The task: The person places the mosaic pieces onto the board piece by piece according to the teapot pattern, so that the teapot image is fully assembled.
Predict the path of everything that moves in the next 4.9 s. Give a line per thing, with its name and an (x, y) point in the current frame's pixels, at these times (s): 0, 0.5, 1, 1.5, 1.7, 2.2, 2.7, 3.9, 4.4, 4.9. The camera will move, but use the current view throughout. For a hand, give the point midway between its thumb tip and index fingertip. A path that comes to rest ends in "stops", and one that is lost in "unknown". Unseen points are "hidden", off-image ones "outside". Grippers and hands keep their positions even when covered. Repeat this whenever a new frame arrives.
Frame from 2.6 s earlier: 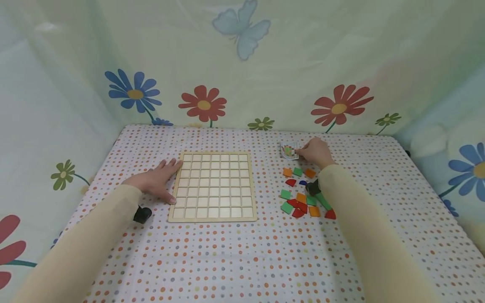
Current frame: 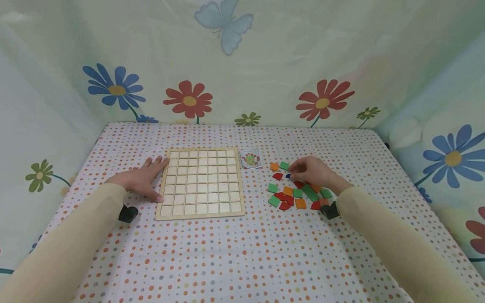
blue semicircle mosaic piece: (289, 176) (288, 174) (246, 156) (211, 151) (206, 154) (202, 156) stops
right hand: (300, 173) (299, 174) (258, 158) (223, 154) (218, 155) (214, 157) (215, 155) (275, 148) (292, 167) (287, 180)

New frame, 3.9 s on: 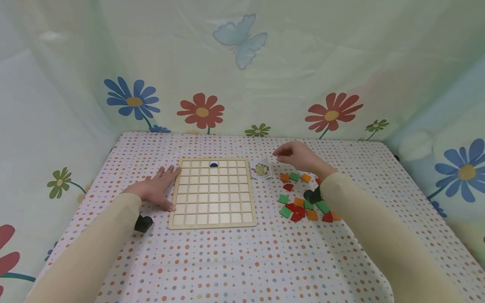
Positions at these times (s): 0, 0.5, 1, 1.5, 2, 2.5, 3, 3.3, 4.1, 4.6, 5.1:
red quarter-circle mosaic piece: (288, 187) (288, 187) (288, 187) (288, 188) (271, 172) (233, 166) (209, 169) (205, 170) stops
right hand: (286, 158) (302, 177) (297, 189) (299, 188) (283, 173) (245, 167) (221, 169) (216, 170) (215, 172) (218, 169) (237, 156)

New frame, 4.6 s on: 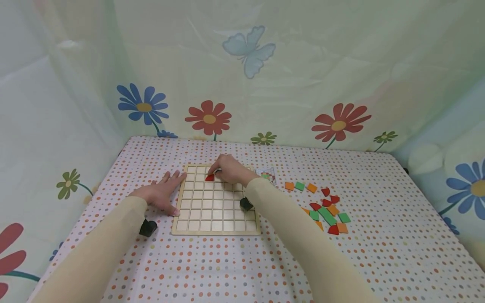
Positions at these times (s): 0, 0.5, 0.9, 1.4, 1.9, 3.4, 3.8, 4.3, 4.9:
orange square mosaic piece: (289, 186) (289, 186) (289, 186) (289, 186) (289, 185) (237, 172) (225, 175) (218, 178) (218, 178)
right hand: (223, 174) (243, 162) (292, 163) (307, 179) (302, 187) (250, 173) (237, 176) (231, 180) (234, 176)

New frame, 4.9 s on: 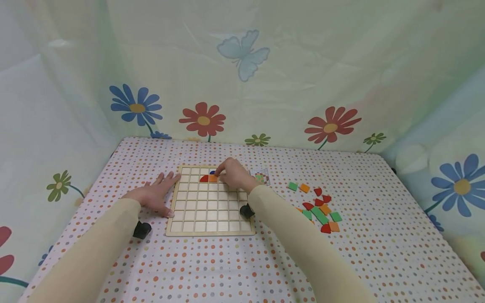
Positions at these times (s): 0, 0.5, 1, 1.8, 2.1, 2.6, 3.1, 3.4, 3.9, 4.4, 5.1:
red quarter-circle mosaic piece: (318, 191) (318, 191) (318, 191) (318, 191) (318, 192) (318, 190) (315, 185) (297, 178) (260, 172) (234, 172) (224, 178)
right hand: (228, 177) (241, 168) (289, 170) (328, 188) (331, 193) (330, 193) (326, 187) (308, 179) (272, 173) (245, 172) (235, 179)

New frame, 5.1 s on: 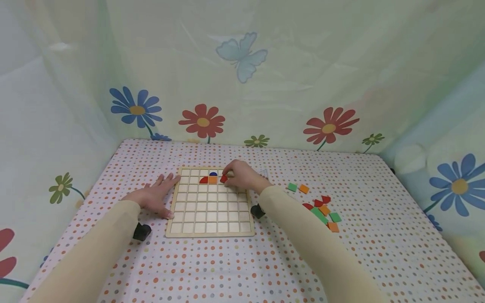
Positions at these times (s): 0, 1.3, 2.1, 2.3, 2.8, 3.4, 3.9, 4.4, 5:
green square mosaic piece: (292, 187) (292, 187) (292, 187) (292, 187) (292, 187) (292, 186) (292, 187) (291, 185) (260, 179)
right hand: (234, 180) (237, 180) (241, 177) (245, 173) (288, 174) (305, 187) (306, 189) (304, 187) (272, 181)

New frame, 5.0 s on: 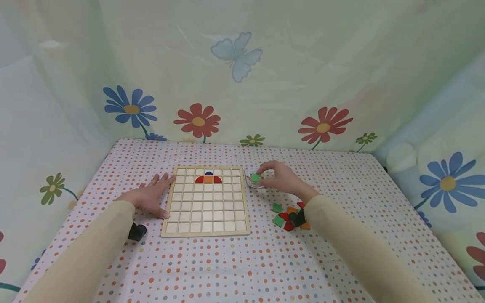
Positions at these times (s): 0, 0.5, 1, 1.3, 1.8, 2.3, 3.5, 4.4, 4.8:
green square mosaic piece: (255, 178) (218, 181) (203, 186) (200, 187) stops
right hand: (268, 179) (231, 183) (216, 187) (213, 188) (212, 189) (213, 188) (267, 173) (294, 201) (287, 208)

